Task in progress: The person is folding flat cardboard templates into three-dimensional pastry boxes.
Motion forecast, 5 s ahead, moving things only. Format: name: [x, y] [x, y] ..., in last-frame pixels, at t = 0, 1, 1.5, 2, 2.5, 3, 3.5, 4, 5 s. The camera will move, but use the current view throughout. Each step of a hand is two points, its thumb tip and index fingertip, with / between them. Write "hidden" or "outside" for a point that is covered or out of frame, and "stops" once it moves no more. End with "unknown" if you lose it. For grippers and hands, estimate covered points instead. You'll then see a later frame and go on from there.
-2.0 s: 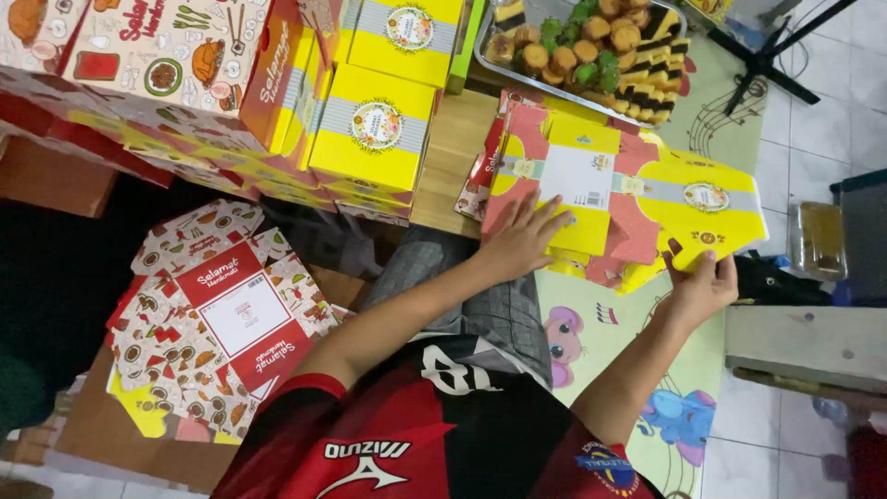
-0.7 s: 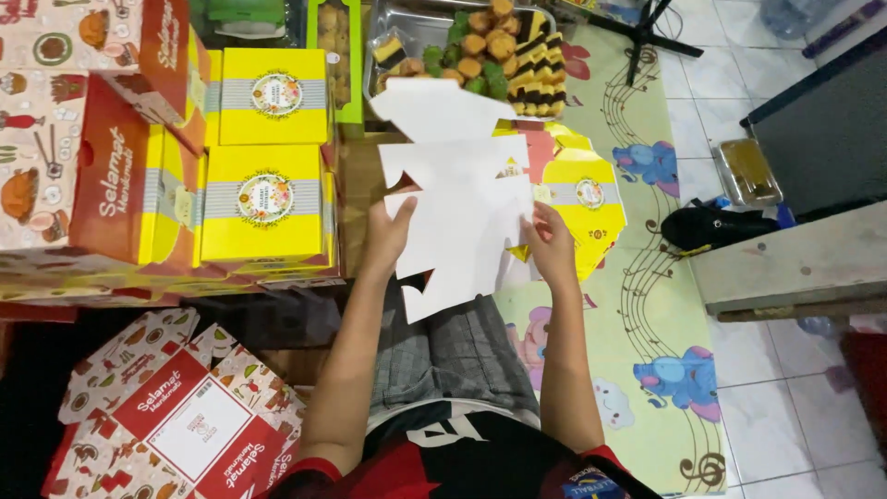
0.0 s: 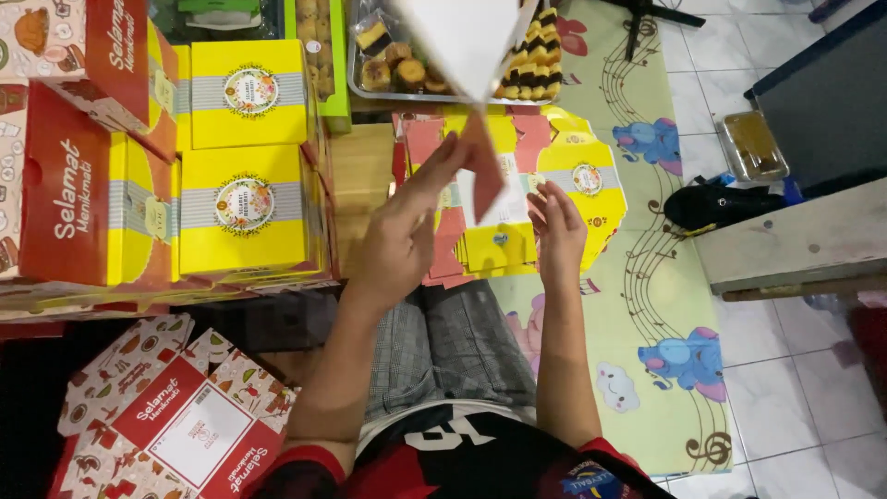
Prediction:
yellow and pink cardboard box template: [468, 90] [533, 187] [534, 177] [519, 175] [506, 134] [522, 75] [421, 96] [451, 97] [547, 185]
left hand: [433, 195]/[466, 147] [508, 262]/[498, 217] [520, 237]/[526, 218] [495, 202]/[493, 201] [460, 120]/[463, 116] [469, 107]/[470, 102] [367, 125]/[359, 120] [418, 123]/[425, 120] [506, 238]/[515, 208]
right hand: [549, 196]/[547, 181] [619, 228]/[622, 227] [641, 230]/[611, 216] [624, 239]/[620, 230] [601, 235]/[617, 226] [599, 237]/[612, 227] [596, 238]/[601, 227] [594, 236]/[601, 227] [653, 217]/[661, 209]

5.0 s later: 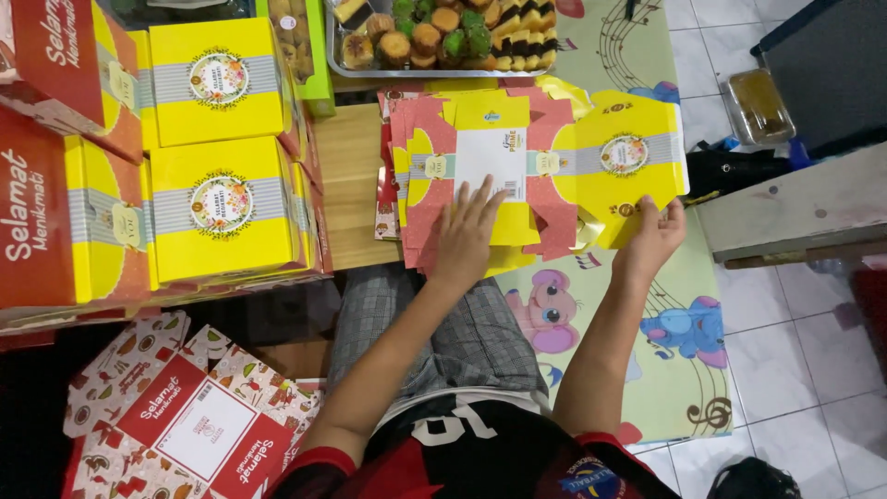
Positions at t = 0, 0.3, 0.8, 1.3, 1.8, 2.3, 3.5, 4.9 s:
yellow and pink cardboard box template: [538, 166] [553, 129] [466, 116] [432, 148] [334, 151] [361, 165] [481, 142] [466, 137]
yellow and pink cardboard box template: [512, 179] [512, 179] [560, 246] [578, 206] [565, 157] [618, 132] [521, 158] [521, 158]
left hand: [495, 225]/[504, 193] [473, 216]/[496, 172] [353, 191]/[352, 163] [365, 188]/[355, 185] [286, 258]/[256, 217] [337, 308]/[310, 245] [427, 207]/[422, 190] [460, 187]/[459, 162]
right hand: [651, 197]/[659, 188] [727, 195]/[704, 143] [509, 137]/[513, 144] [538, 147]/[535, 143] [630, 154]/[610, 184] [591, 60]/[600, 87] [634, 194]/[583, 166] [475, 196]/[476, 183]

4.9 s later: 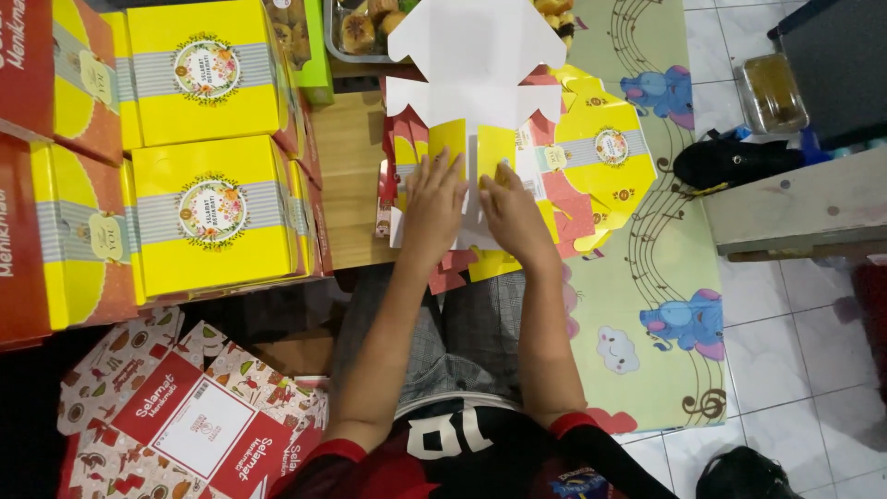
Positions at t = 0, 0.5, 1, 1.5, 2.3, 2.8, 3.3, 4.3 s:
yellow and pink cardboard box template: [471, 128] [466, 124] [464, 125] [468, 128] [465, 121] [447, 114] [439, 101] [443, 113]
left hand: [464, 181]/[463, 153] [463, 203]/[466, 166] [466, 211]/[471, 167] outside unknown
right hand: [481, 191]/[481, 176] [473, 196]/[473, 176] [475, 200]/[469, 174] [467, 213]/[471, 184] [471, 222]/[463, 194] [472, 220]/[458, 183] [471, 223]/[466, 183] [459, 242]/[448, 223]

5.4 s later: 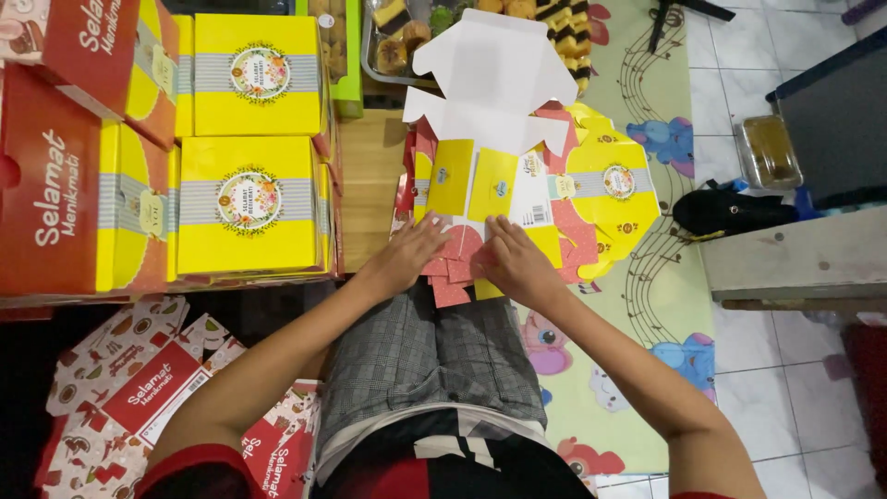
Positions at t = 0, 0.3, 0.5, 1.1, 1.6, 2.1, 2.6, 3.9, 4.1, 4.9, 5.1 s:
left hand: [435, 252]/[452, 233] [435, 260]/[447, 219] [436, 256]/[452, 218] [442, 244]/[443, 224] [448, 190]/[446, 192] [446, 223]/[452, 213] [461, 211]/[437, 190] [465, 218]/[463, 216] [467, 224]/[465, 204] [455, 222]/[458, 199] [459, 218]/[458, 211]
right hand: [481, 265]/[485, 245] [481, 270]/[480, 236] [485, 263]/[480, 232] [486, 262]/[473, 236] [502, 212]/[495, 209] [495, 237]/[488, 226] [501, 212]/[500, 207] [486, 224]/[484, 216] [491, 222]/[489, 215] [506, 227]/[496, 221] [503, 219]/[502, 209]

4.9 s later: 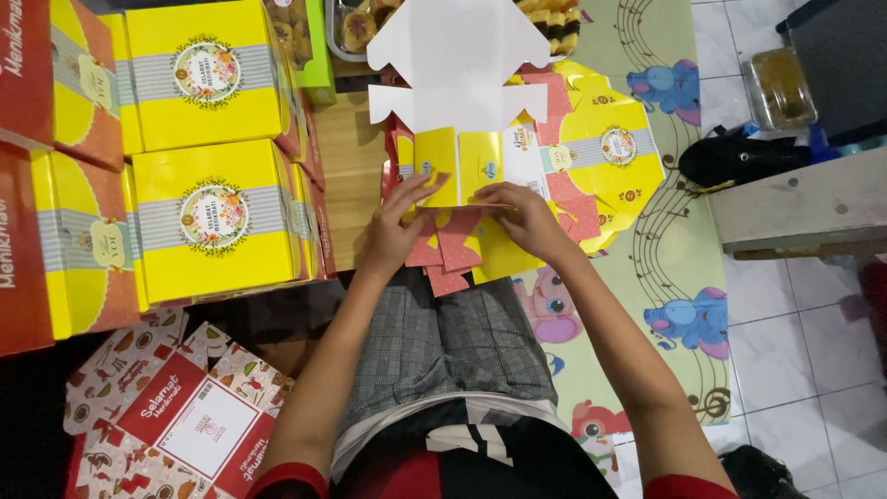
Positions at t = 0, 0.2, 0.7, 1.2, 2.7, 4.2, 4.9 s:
yellow and pink cardboard box template: [457, 115] [455, 116] [452, 115] [458, 119] [457, 136] [460, 131] [450, 127]
left hand: [435, 212]/[435, 188] [440, 207]/[438, 199] [436, 189]/[423, 196] [439, 219]/[436, 204] [421, 189]/[412, 164] [466, 153]/[440, 125] [463, 168]/[451, 129]
right hand: [491, 213]/[478, 207] [487, 204]/[484, 193] [482, 193]/[488, 180] [481, 212]/[483, 201] [445, 207]/[446, 185] [486, 204]/[487, 177] [446, 147]/[455, 129]

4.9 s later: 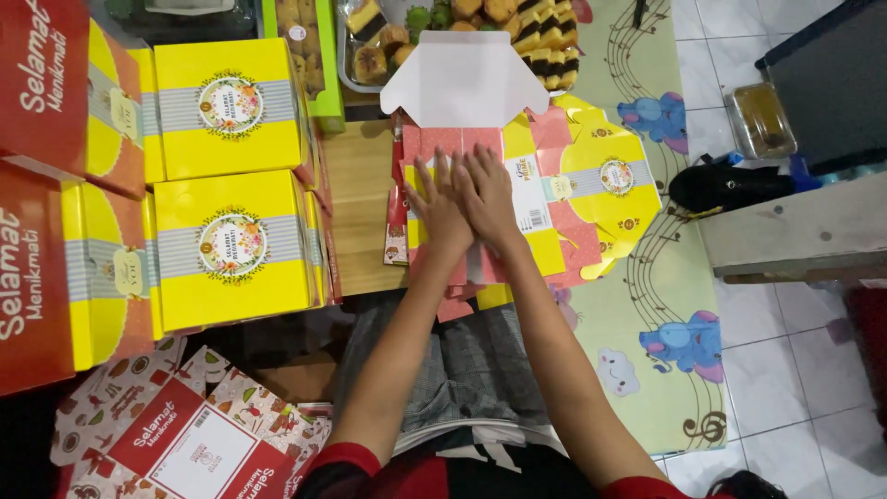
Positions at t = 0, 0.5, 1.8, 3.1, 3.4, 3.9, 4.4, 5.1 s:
yellow and pink cardboard box template: [462, 150] [461, 149] [464, 156] [469, 193] [472, 196] [472, 195] [471, 199] [468, 191]
left hand: [473, 189]/[462, 151] [459, 173]/[456, 143] [448, 169]/[447, 143] [454, 138]/[431, 129] [460, 140]/[435, 126] [442, 132]/[438, 140] [444, 135]/[438, 142] [444, 165]/[439, 148]
right hand: [459, 169]/[466, 152] [466, 169]/[468, 147] [468, 179]/[466, 154] [511, 131]/[528, 117] [505, 130]/[503, 133] [497, 131]/[501, 137] [492, 136]/[502, 146] [498, 134]/[502, 134]

